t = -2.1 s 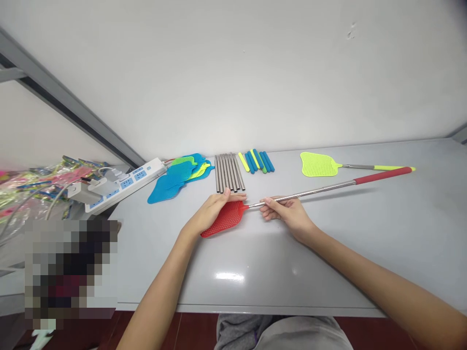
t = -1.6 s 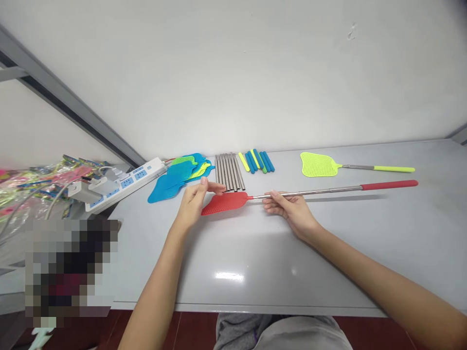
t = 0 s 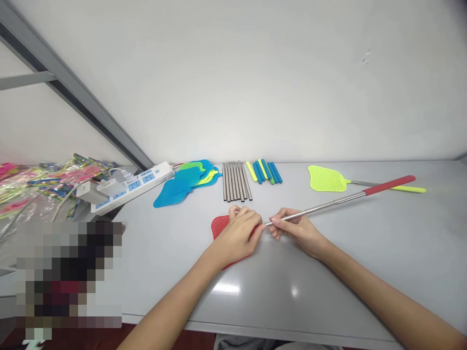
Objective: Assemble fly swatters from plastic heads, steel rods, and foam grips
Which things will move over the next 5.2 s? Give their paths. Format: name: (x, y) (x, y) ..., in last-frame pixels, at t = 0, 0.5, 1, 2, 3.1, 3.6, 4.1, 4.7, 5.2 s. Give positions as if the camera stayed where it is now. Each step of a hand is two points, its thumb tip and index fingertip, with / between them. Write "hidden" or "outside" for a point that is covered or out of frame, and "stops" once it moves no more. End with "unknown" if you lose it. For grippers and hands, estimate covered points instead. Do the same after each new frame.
red fly swatter with telescopic steel rod: (310, 210) (306, 208) (308, 208) (302, 221) (299, 224) (299, 224) (299, 225) stops
left hand: (264, 226)/(260, 234) (263, 224)/(256, 234) (263, 223)/(262, 233) (275, 238)/(265, 251) (269, 234)/(256, 250) (269, 234)/(252, 248) (268, 234)/(252, 249) stops
right hand: (276, 221)/(275, 224) (308, 190)/(299, 206) (315, 189)/(307, 205) (321, 195)/(332, 208) (324, 196)/(331, 215) (326, 196)/(331, 217) (325, 197)/(330, 218) (322, 201)/(329, 221) (320, 202)/(327, 224)

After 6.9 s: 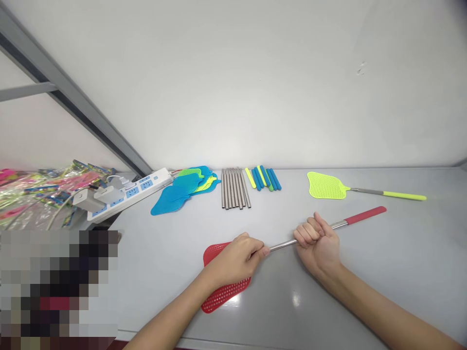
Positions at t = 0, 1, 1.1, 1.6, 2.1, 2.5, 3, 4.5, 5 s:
red fly swatter with telescopic steel rod: (296, 240) (297, 224) (296, 223) (301, 232) (301, 235) (303, 237) (302, 237) (281, 246) (280, 241)
left hand: (268, 249)/(253, 263) (270, 242)/(263, 250) (268, 240)/(262, 249) (266, 244)/(265, 256) (260, 244)/(261, 257) (258, 246)/(262, 256) (258, 246)/(262, 256) (281, 250)/(275, 257) (275, 246)/(269, 256)
right hand: (315, 215)/(322, 236) (321, 196)/(329, 210) (323, 196)/(331, 209) (325, 206)/(336, 225) (322, 212)/(332, 234) (325, 214)/(333, 236) (323, 215)/(330, 237) (303, 221)/(313, 244) (315, 213)/(322, 236)

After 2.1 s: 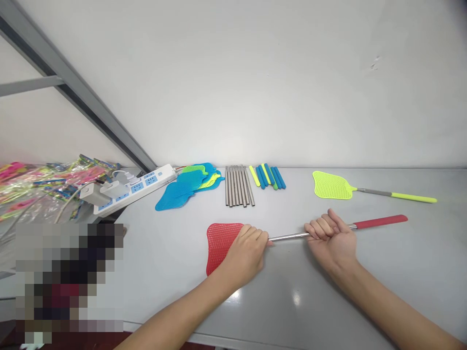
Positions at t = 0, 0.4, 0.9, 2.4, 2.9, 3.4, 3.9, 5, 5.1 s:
red fly swatter with telescopic steel rod: (305, 234) (308, 236) (307, 236) (285, 244) (284, 240) (284, 239) (286, 237) (326, 224) (331, 229)
left hand: (263, 242)/(264, 254) (261, 244)/(265, 253) (261, 244)/(265, 253) (284, 249)/(279, 255) (279, 245)/(272, 254) (276, 242)/(270, 253) (274, 242)/(268, 252) (267, 231)/(268, 235) (268, 232)/(269, 238)
right hand: (328, 212)/(337, 234) (330, 214)/(338, 236) (328, 214)/(335, 237) (308, 220)/(317, 243) (320, 213)/(327, 236) (327, 211)/(335, 231) (330, 209)/(339, 227) (303, 211)/(296, 222) (293, 216)/(281, 227)

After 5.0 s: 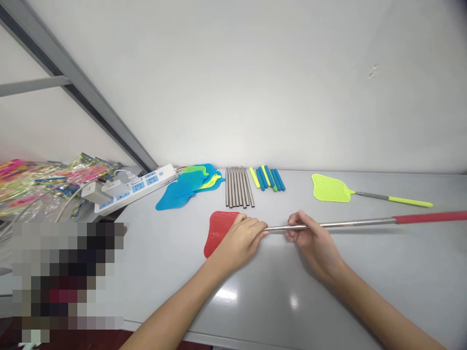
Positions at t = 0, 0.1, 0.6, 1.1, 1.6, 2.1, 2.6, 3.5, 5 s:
red fly swatter with telescopic steel rod: (325, 226) (329, 230) (322, 224) (321, 225) (327, 229) (328, 231) (332, 232) (323, 232) (328, 207)
left hand: (267, 231)/(267, 236) (268, 233)/(268, 239) (262, 236)/(255, 242) (260, 237)/(253, 249) (266, 245)/(259, 259) (267, 246)/(262, 260) (266, 248)/(263, 262) (265, 237)/(261, 250) (241, 207)/(249, 204)
right hand: (302, 212)/(295, 223) (292, 217)/(280, 228) (296, 215)/(295, 227) (294, 216)/(293, 229) (294, 233)/(286, 226) (292, 234)/(285, 229) (291, 238)/(284, 234) (281, 226)/(274, 227) (312, 193)/(305, 205)

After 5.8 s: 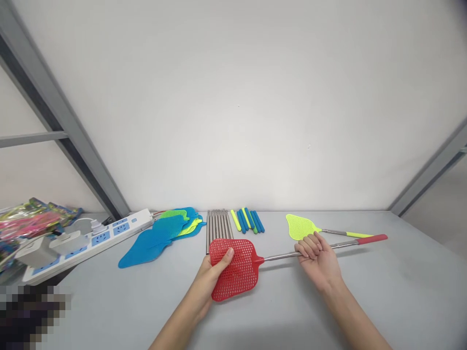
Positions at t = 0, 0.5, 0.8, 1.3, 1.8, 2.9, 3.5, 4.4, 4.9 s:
red fly swatter with telescopic steel rod: (301, 253) (301, 257) (302, 257) (303, 260) (306, 261) (306, 256) (302, 252) (303, 258) (303, 259)
left hand: (234, 247)/(241, 248) (234, 249)/(241, 254) (235, 252)/(241, 258) (236, 255)/(241, 259) (237, 256)/(242, 260) (239, 253)/(246, 255) (241, 252)/(245, 255) (243, 261)/(245, 267) (243, 266)/(247, 276)
right hand: (314, 233)/(323, 250) (314, 238)/(321, 257) (314, 239)/(320, 257) (314, 241)/(320, 260) (315, 242)/(318, 263) (313, 239)/(320, 255) (320, 232)/(328, 246) (323, 236)/(329, 257) (321, 237)/(326, 258)

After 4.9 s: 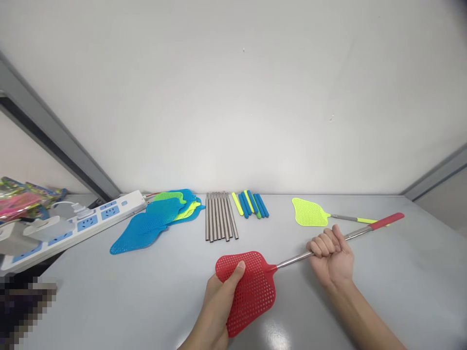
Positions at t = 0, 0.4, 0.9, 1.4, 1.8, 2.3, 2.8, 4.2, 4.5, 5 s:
red fly swatter with telescopic steel rod: (314, 252) (312, 252) (312, 252) (310, 254) (309, 255) (309, 258) (308, 262) (313, 250) (304, 243) (303, 244)
left hand: (246, 259)/(250, 267) (246, 260)/(249, 268) (247, 260)/(250, 270) (248, 260)/(250, 272) (251, 260)/(253, 273) (249, 262)/(253, 272) (250, 264)/(253, 277) (246, 260)/(252, 256) (240, 253)/(248, 253) (240, 248)/(246, 250)
right hand: (335, 228)/(338, 250) (331, 229)/(334, 252) (328, 231)/(330, 253) (323, 232)/(326, 255) (321, 234)/(325, 257) (317, 237)/(321, 260) (315, 240)/(319, 265) (320, 230)/(320, 245) (335, 226)/(328, 225) (335, 231)/(330, 222)

